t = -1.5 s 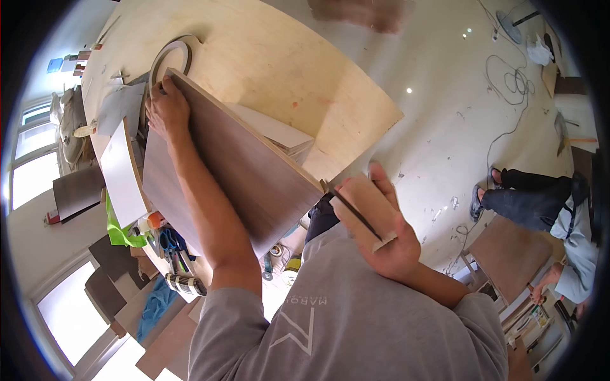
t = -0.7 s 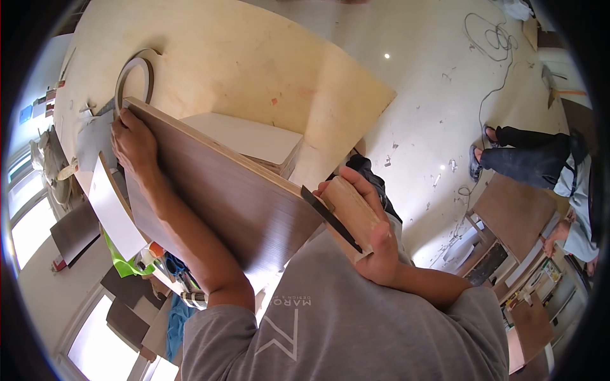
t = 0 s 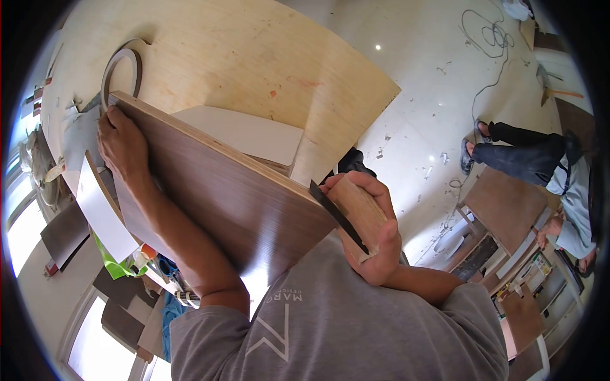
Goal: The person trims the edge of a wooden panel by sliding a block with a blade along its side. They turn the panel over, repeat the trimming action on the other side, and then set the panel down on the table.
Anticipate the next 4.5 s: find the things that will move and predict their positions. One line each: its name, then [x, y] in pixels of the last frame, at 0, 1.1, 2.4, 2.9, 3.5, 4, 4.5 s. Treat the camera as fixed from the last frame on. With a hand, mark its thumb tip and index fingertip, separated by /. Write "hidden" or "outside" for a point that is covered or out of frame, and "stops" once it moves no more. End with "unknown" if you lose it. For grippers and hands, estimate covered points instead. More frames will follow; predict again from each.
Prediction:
wooden block with blade: [355, 216] [347, 208] [337, 199] [328, 195] [354, 222] [353, 222] [357, 227]
right hand: [401, 225]/[350, 172] [376, 216]/[348, 163] [359, 200]/[336, 153] [355, 183]/[328, 150] [389, 233]/[353, 171] [380, 229]/[352, 174] [385, 234]/[355, 178]

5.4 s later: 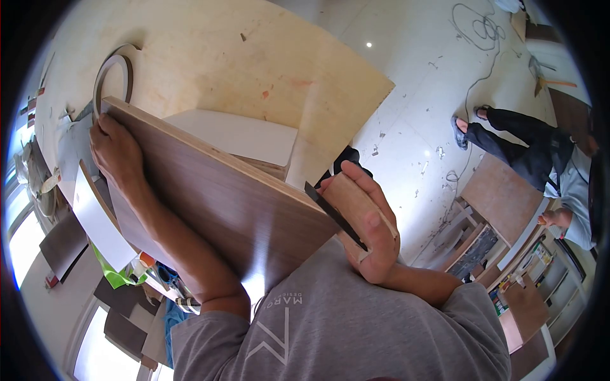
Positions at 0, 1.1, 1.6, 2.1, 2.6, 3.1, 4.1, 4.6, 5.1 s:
brown laminated wooden panel: [208, 204] [206, 200] [205, 192] [204, 186] [203, 200] [214, 205] stops
wooden block with blade: hidden [338, 191] [377, 209] [388, 227] [361, 240] [351, 219] [349, 221] [343, 214] [339, 211]
left hand: [101, 113]/[103, 117] [101, 112]/[102, 116] [103, 110]/[102, 110] [117, 209]/[106, 209] [117, 110]/[90, 120] [113, 98]/[97, 109] stops

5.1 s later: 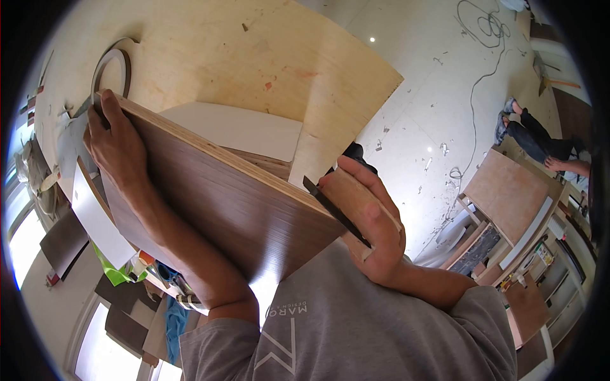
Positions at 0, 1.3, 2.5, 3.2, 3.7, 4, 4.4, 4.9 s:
brown laminated wooden panel: [212, 202] [206, 194] [193, 192] [203, 208] [169, 243] [163, 380] outside [160, 380]
wooden block with blade: [351, 209] [412, 196] outside [390, 192] [424, 230] [469, 350] outside outside
left hand: [110, 89]/[93, 105] [99, 130]/[81, 129] [155, 253]/[171, 246] [104, 198]/[99, 188] [66, 224]/[89, 216] [77, 336]/[96, 312] [123, 369]/[119, 345] [114, 337]/[115, 315]
right hand: [376, 199]/[342, 162] [461, 173]/[410, 144] unknown

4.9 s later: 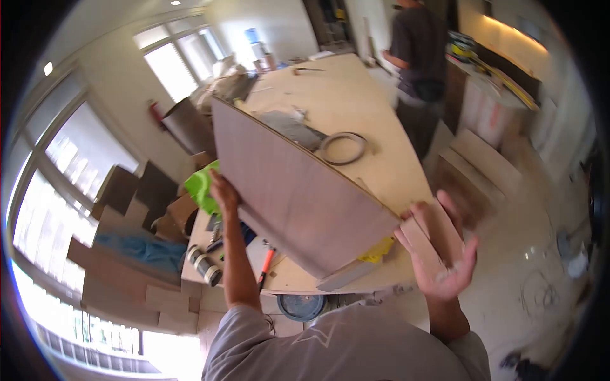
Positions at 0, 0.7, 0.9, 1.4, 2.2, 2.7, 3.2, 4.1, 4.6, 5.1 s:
brown laminated wooden panel: [291, 195] [355, 222] [346, 232] [332, 244] [355, 237] [363, 243] [385, 237] [389, 221] stops
wooden block with blade: [432, 240] [450, 231] [438, 231] [435, 239] [418, 227] [419, 215] [418, 200] [416, 193] stops
left hand: [214, 171]/[224, 177] [289, 175]/[281, 190] [284, 192]/[271, 205] [298, 208]/[289, 206] [405, 188]/[392, 197] [405, 174]/[389, 188] [404, 173]/[389, 192] [400, 178]/[392, 193] stops
right hand: [482, 238]/[442, 192] [476, 225]/[457, 212] [463, 225]/[445, 214] [452, 237]/[440, 224] [434, 230]/[428, 215] [420, 216]/[424, 205] [422, 203]/[419, 192] [433, 195]/[420, 177] stops

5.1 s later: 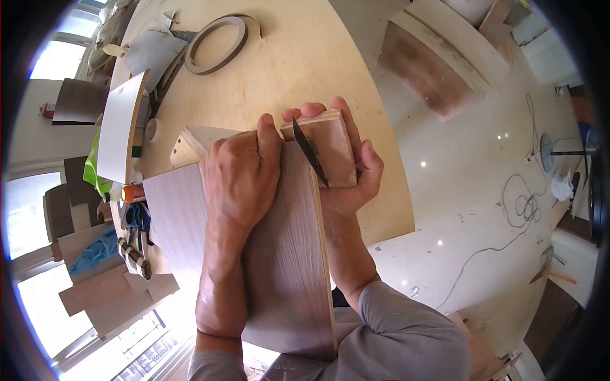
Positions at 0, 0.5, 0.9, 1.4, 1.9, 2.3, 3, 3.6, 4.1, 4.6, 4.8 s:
brown laminated wooden panel: [250, 243] [246, 245] [246, 245] [245, 245] [244, 245] [241, 251] [261, 254] [259, 253] [254, 251] [249, 251] [248, 253]
wooden block with blade: [321, 149] [321, 149] [320, 147] [319, 145] [319, 139] [322, 105] [333, 169] [328, 151] [321, 132] [313, 111] [347, 140]
right hand: [375, 144]/[334, 96] [376, 143]/[335, 96] [375, 139]/[335, 93] [378, 138]/[332, 88] [379, 130]/[331, 81] [383, 95]/[334, 45] [374, 162]/[338, 116] [373, 141]/[326, 97] unknown

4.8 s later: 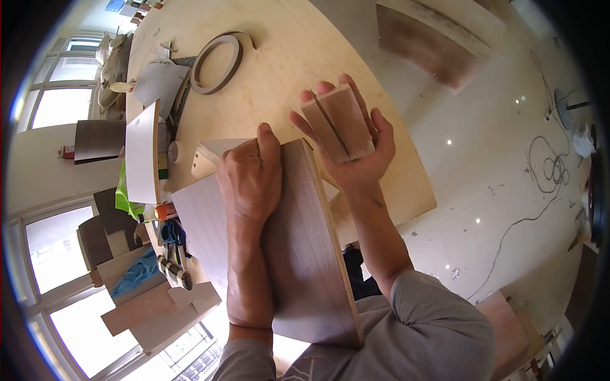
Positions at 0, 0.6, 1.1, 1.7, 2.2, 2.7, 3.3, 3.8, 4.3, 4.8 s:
brown laminated wooden panel: [265, 240] [283, 241] [282, 239] [277, 239] [275, 239] [266, 239] [274, 237] [270, 238] [274, 259] [269, 273]
wooden block with blade: [338, 124] [331, 154] [324, 144] [322, 140] [318, 134] [303, 97] [322, 139] [292, 100] [405, 189] [429, 242]
left hand: [263, 126]/[267, 161] [264, 123]/[268, 159] [266, 123]/[271, 158] [264, 122]/[270, 157] [265, 124]/[268, 160] [264, 125]/[267, 157] [264, 125]/[269, 159] [265, 126]/[267, 158] [270, 122]/[269, 144] [310, 140]/[303, 138]
right hand: [387, 110]/[337, 75] [366, 139]/[322, 106] [362, 128]/[314, 96] [362, 124]/[309, 95] [362, 117]/[306, 85] [357, 73]/[293, 43] [363, 126]/[313, 94] [342, 75]/[275, 49] [442, 178]/[413, 155] [449, 240]/[437, 207]

